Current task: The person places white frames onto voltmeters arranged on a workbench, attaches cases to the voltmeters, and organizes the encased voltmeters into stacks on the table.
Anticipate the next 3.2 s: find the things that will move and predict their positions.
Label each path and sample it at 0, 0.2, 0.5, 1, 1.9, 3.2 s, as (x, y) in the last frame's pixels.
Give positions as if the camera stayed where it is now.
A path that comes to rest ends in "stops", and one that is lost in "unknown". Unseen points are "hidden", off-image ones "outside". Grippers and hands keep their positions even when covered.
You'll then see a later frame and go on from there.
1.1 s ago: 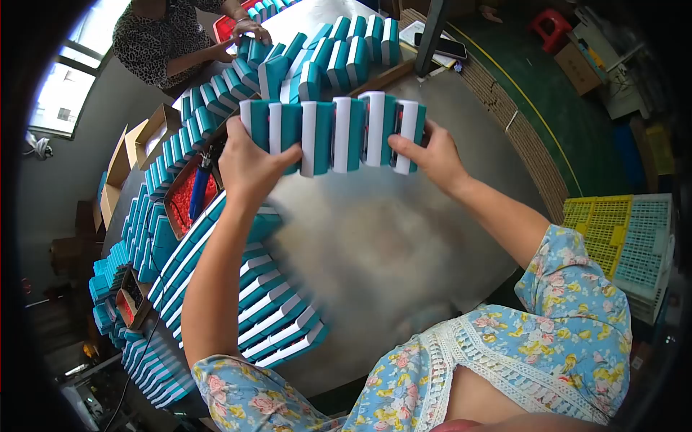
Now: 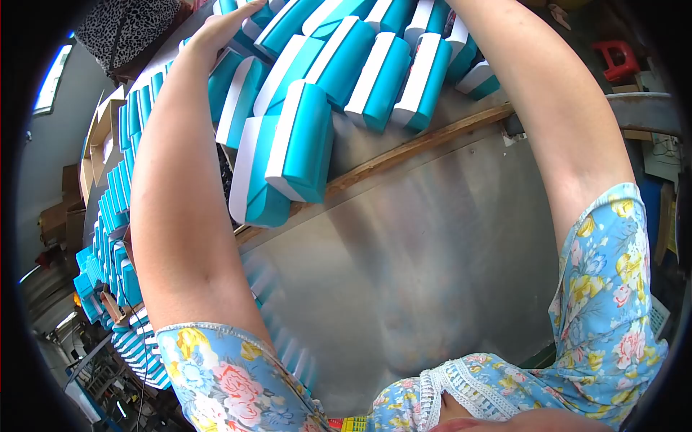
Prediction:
row of six teal and white voltmeters: (290, 18) outside outside outside hidden hidden
row of eight teal and white voltmeters: (249, 400) (249, 400) (249, 400) (249, 400) (244, 392) (317, 394)

